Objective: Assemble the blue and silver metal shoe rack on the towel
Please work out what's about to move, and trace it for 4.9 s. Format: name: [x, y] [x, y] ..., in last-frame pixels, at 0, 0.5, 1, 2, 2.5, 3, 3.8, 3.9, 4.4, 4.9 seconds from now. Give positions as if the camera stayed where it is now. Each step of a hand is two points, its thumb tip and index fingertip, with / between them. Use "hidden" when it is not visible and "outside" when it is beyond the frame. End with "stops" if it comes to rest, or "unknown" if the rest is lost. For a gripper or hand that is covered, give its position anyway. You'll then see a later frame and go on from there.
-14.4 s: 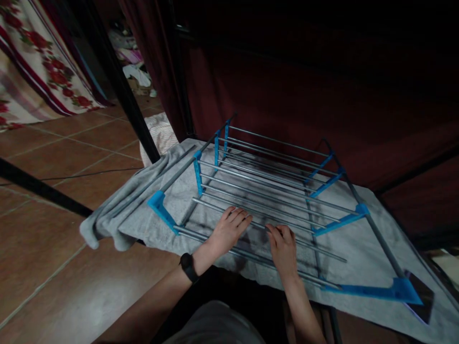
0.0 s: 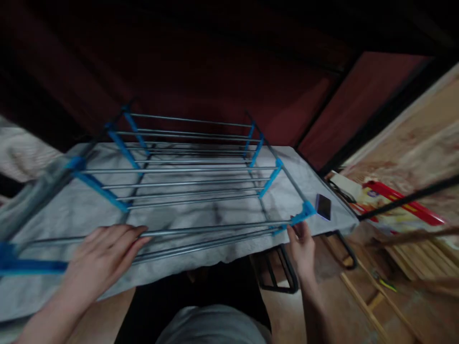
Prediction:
silver metal rod: [192, 230] [195, 235] [191, 237] [195, 238] [194, 239] [187, 241] [182, 243] [184, 244] [182, 244] [181, 247]
blue and silver metal shoe rack: [197, 180] [193, 192] [191, 191] [186, 192] [187, 191] [187, 191] [184, 192] stops
left hand: [148, 240]/[150, 236] [150, 249]/[150, 244] [148, 251]/[151, 240] [69, 263]/[61, 257] [69, 262]/[66, 257] [70, 261]/[65, 256] [65, 261]/[63, 256] [66, 261]/[63, 256] [67, 262]/[61, 260] [73, 261]/[64, 256]

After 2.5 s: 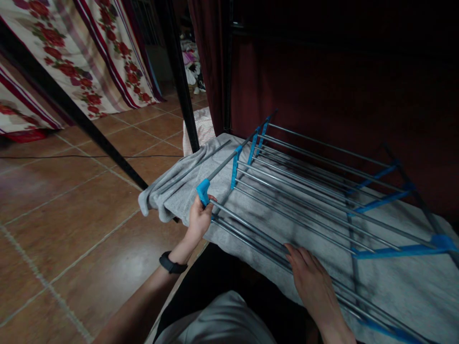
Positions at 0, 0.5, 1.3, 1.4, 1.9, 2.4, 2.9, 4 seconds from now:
right hand: [292, 260]/[284, 247] [261, 240]/[257, 227] [232, 215]/[224, 207] [230, 213]/[223, 208] [206, 203]/[215, 202] [212, 206]/[215, 205] [218, 211]/[213, 201] [234, 224]/[235, 226]

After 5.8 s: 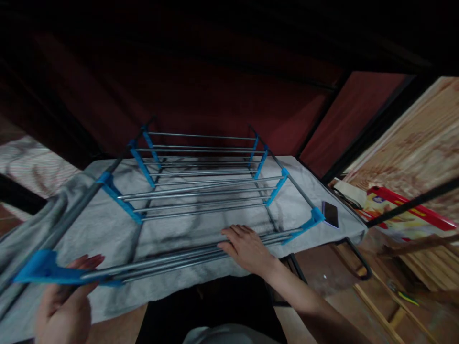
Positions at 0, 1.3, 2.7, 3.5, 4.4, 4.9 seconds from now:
silver metal rod: [219, 246] [234, 251] stops
blue and silver metal shoe rack: [209, 195] [204, 192] [210, 186] [217, 183] stops
left hand: [107, 278]/[99, 258] [117, 176]/[123, 178] [125, 180]/[118, 159] [186, 185]/[187, 181] stops
right hand: [221, 243]/[222, 237] [167, 189]/[169, 189] [197, 181]/[194, 184] [223, 182]/[214, 175] [283, 174]/[283, 173] [283, 176]/[284, 175]

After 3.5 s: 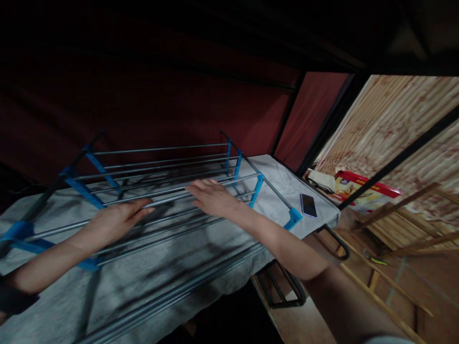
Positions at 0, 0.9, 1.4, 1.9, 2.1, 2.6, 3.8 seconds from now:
blue and silver metal shoe rack: [188, 203] [189, 201] [189, 202] [189, 202] [189, 202] [189, 203] [175, 214]
left hand: [150, 212]/[153, 206] [151, 214]/[153, 208] [148, 212]/[151, 205] [150, 212]/[151, 207] [151, 212]/[152, 205] [152, 210]/[153, 208] [158, 218]/[147, 216]
right hand: [194, 202]/[182, 196] [258, 179]/[258, 178] [259, 181]/[259, 180] [259, 181]/[256, 180] [259, 179]/[256, 180] [258, 175]/[255, 179] [246, 188]/[241, 190]

